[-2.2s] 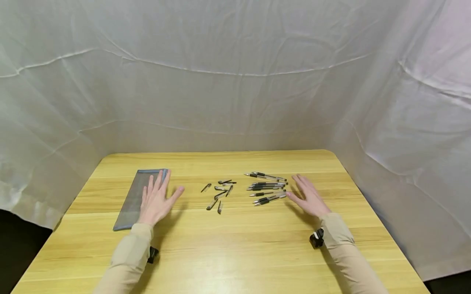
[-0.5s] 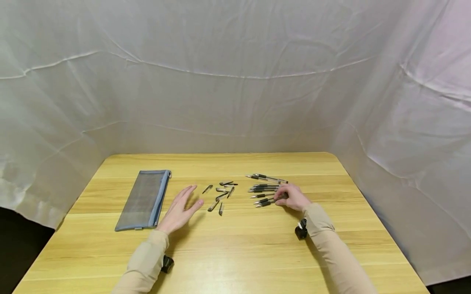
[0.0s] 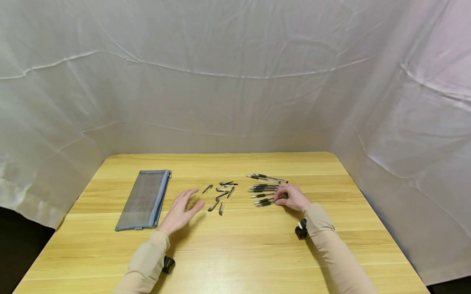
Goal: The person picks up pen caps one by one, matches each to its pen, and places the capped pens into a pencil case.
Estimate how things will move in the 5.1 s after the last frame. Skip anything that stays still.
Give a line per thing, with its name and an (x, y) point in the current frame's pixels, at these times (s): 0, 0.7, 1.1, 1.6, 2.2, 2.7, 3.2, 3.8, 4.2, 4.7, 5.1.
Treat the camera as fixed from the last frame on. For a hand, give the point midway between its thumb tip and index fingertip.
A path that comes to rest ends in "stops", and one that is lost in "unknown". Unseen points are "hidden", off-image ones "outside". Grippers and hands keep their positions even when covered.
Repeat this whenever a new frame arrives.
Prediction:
clear pen with black grip: (272, 202) (272, 203) (272, 205) (271, 207) (271, 207) (272, 206) (270, 205) (267, 204) (264, 206) (259, 209) (257, 210)
left hand: (202, 195) (215, 208) (223, 211) (224, 211) (224, 214) (222, 218) (221, 216) (220, 209) (223, 210) (228, 212) (229, 212)
right hand: (276, 202) (276, 205) (277, 207) (276, 208) (276, 208) (276, 208) (276, 206) (273, 205) (270, 207) (265, 210) (263, 210)

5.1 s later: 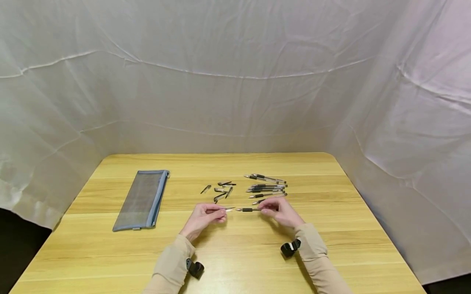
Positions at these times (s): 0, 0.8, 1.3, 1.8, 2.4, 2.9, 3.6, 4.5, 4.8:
clear pen with black grip: (255, 210) (254, 212) (250, 213) (248, 213) (246, 217) stops
clear pen cap with black clip: (227, 210) (229, 211) (229, 213) (227, 214) (225, 218) stops

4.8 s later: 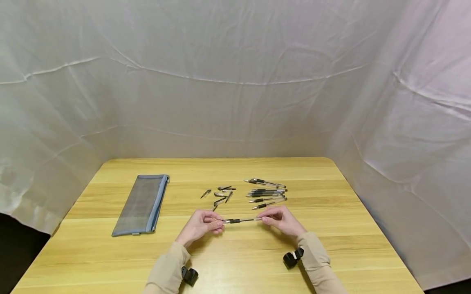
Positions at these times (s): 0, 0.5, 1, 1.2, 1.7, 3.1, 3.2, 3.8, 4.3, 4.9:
clear pen with black grip: (244, 220) (243, 223) (243, 229) (243, 233) stops
clear pen cap with black clip: (224, 221) (223, 224) (223, 230) (223, 233) stops
left hand: (224, 223) (223, 224) (223, 231) (223, 234) (222, 236) (220, 229) (219, 226) (213, 216) stops
right hand: (261, 219) (263, 222) (263, 229) (263, 232) (262, 235) (263, 227) (264, 224) (283, 203) stops

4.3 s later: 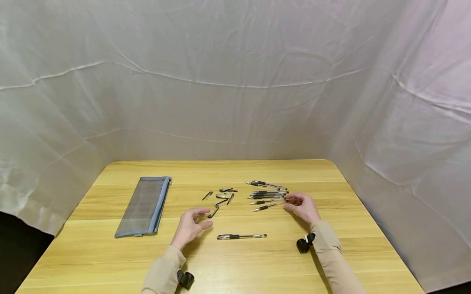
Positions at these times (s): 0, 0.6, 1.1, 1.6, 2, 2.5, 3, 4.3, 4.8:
clear pen with black grip: (270, 206) (270, 206) (271, 208) (270, 208) (268, 206) (265, 203) (264, 203) stops
right hand: (286, 202) (285, 202) (286, 205) (284, 207) (282, 206) (280, 206) (279, 206) (276, 207) (275, 207)

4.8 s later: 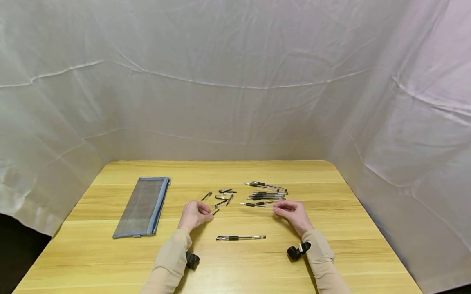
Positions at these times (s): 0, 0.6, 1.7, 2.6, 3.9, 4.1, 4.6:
clear pen with black grip: (260, 206) (260, 206) (260, 206) (254, 210) (249, 213) (248, 214) (246, 215)
clear pen cap with black clip: (214, 213) (215, 215) (214, 211) (224, 212) (226, 214) stops
left hand: (213, 215) (212, 216) (212, 211) (221, 211) (225, 214) stops
right hand: (275, 208) (276, 208) (275, 208) (270, 211) (265, 214) stops

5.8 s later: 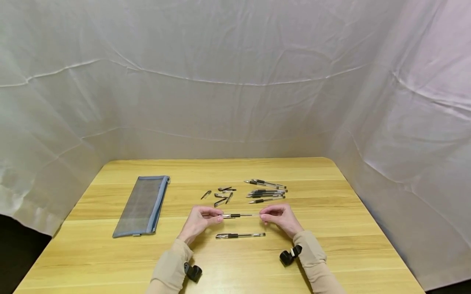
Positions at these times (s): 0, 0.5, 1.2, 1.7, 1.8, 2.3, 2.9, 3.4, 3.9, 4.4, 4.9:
clear pen with black grip: (244, 215) (242, 216) (242, 223) (241, 226) stops
clear pen cap with black clip: (224, 216) (223, 218) (222, 224) (222, 226) stops
left hand: (224, 217) (223, 218) (223, 225) (223, 228) (222, 228) (222, 229) (222, 230) (222, 230) (221, 222) (219, 218) (219, 218)
right hand: (262, 216) (262, 218) (262, 223) (261, 227) (261, 227) (261, 228) (262, 228) (261, 227) (267, 212) (284, 198) (285, 198)

